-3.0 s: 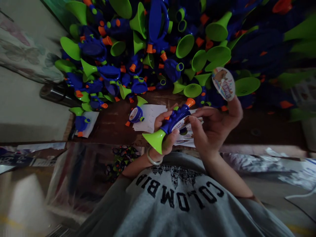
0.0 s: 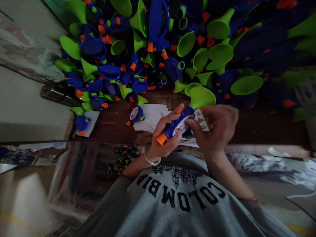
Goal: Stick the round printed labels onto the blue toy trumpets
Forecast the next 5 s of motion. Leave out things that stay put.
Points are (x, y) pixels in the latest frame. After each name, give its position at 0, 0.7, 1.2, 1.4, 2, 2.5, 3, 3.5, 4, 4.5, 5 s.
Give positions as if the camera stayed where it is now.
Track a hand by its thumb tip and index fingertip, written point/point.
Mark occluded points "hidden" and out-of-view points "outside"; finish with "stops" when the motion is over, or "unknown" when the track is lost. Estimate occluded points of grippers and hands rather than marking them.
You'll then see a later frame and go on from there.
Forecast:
blue toy trumpet with green bell: (182, 121) (126, 113) (127, 117) stops
white sheet of printed labels: (197, 125) (197, 125) (186, 126) (188, 126) (193, 126) (197, 128) (198, 128) (190, 131) (191, 125) (191, 125) (189, 126)
round printed label: hidden hidden hidden hidden hidden hidden hidden (229, 96) (213, 105) (206, 109) (198, 149)
left hand: (183, 138)/(181, 118) (145, 121)/(139, 113) (177, 127)/(175, 110) (177, 128)/(177, 111) (191, 118)/(193, 108) (192, 125)/(195, 115) (196, 127)/(197, 117) (185, 114)/(184, 106) (187, 118)/(188, 113) (194, 119)/(193, 116) (188, 109)/(192, 108)
right hand: (189, 118)/(202, 108) (184, 126)/(195, 110) (186, 124)/(196, 109) (190, 120)/(198, 108) (193, 124)/(191, 117) (197, 128)/(190, 128) (201, 134)/(191, 135) (197, 131)/(207, 117) (194, 132)/(191, 126) (195, 131)/(200, 122) (191, 145)/(191, 151)

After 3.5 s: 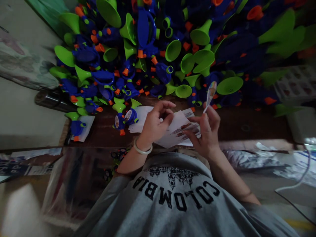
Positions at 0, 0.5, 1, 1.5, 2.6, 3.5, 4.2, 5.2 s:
blue toy trumpet with green bell: hidden hidden hidden hidden (160, 110) (177, 122) (177, 119) (177, 118)
white sheet of printed labels: (177, 128) (180, 124) (181, 123) (181, 126) (185, 134) stops
round printed label: (211, 95) (199, 104) (194, 109) (189, 146) hidden (252, 76) (225, 82) (242, 73)
round printed label: hidden hidden hidden hidden hidden (203, 98) (183, 124) (182, 120)
left hand: (174, 114)/(173, 107) (177, 118)/(177, 113) (184, 118)/(182, 115) (180, 109)/(183, 109) (145, 105)/(146, 102) (177, 123)/(182, 111) (183, 132)/(177, 113) (180, 128)/(174, 115)
right hand: (186, 130)/(192, 115) (184, 130)/(180, 125) (186, 130)/(188, 121) (183, 144)/(181, 149) unknown

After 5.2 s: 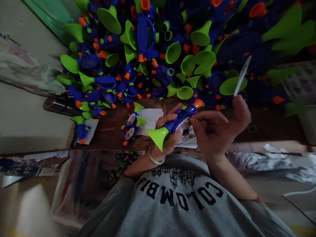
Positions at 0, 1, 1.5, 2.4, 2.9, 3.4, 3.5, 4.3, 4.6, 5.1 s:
blue toy trumpet with green bell: (178, 122) (178, 119) (183, 123) (182, 121) (124, 112) (123, 120) stops
white sheet of printed labels: (188, 137) (188, 137) (188, 137) (188, 137) (188, 137) (188, 137) (176, 127) (179, 126) (178, 126) hidden
round printed label: (242, 76) (193, 111) (185, 129) (182, 127) hidden hidden hidden hidden hidden hidden
left hand: (181, 132)/(175, 119) (184, 134)/(177, 111) (180, 140)/(180, 117) (184, 135)/(182, 119) (139, 121)/(137, 113) (167, 129)/(164, 114) (176, 134)/(171, 114) (171, 115)/(166, 107) (173, 113)/(173, 106) (175, 116)/(174, 113)
right hand: (189, 119)/(234, 96) (184, 143)/(202, 125) (192, 122)/(197, 120) (189, 122)/(191, 121) (188, 125)/(195, 113) (183, 129)/(190, 116) (182, 129)/(191, 115) (188, 127)/(196, 110) (188, 130)/(188, 117) (189, 129)/(182, 129)

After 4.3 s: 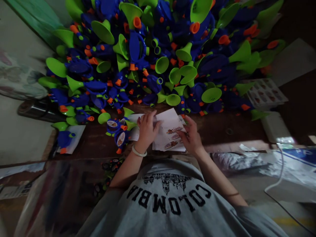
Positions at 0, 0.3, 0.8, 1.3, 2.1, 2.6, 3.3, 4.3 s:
white sheet of printed labels: (168, 128) (168, 127) (168, 128) (173, 125) (181, 129) (193, 133) (172, 134) (165, 131)
round printed label: hidden hidden hidden hidden (171, 142) (183, 122) (194, 115) (187, 123)
left hand: (161, 121)/(157, 112) (163, 118)/(163, 112) (165, 120)/(164, 118) (164, 119)/(164, 118) (157, 115)/(152, 114) unknown
right hand: (177, 131)/(183, 116) (177, 133)/(176, 121) (178, 133)/(171, 133) (177, 135)/(172, 129) (175, 141)/(172, 142) (177, 139)/(178, 129) (179, 137)/(200, 124) (178, 138)/(189, 129)

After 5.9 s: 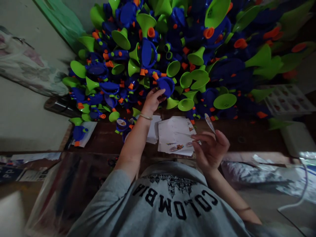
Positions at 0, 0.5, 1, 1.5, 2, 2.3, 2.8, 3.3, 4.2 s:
blue toy trumpet with green bell: hidden (167, 107) (180, 137) (172, 131) (175, 133) (175, 132) (175, 131) (175, 132) (153, 131)
round printed label: (210, 123) (217, 123) (227, 107) (208, 111) (202, 112) (202, 112) (204, 112) (204, 112) hidden
round printed label: hidden hidden (193, 123) (182, 134) (180, 138) (180, 137) (180, 136) (180, 136) hidden
right hand: (192, 143)/(217, 131) (194, 146)/(229, 133) (204, 142)/(235, 113) (190, 134)/(217, 116) (186, 134)/(210, 115) stops

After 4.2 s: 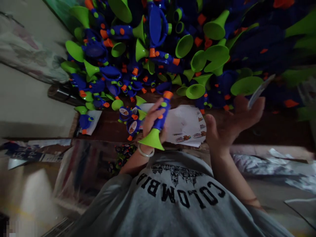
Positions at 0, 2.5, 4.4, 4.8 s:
round printed label: hidden (152, 117) (218, 80) (175, 122)
left hand: (168, 125)/(163, 108) (107, 155)/(101, 157) unknown

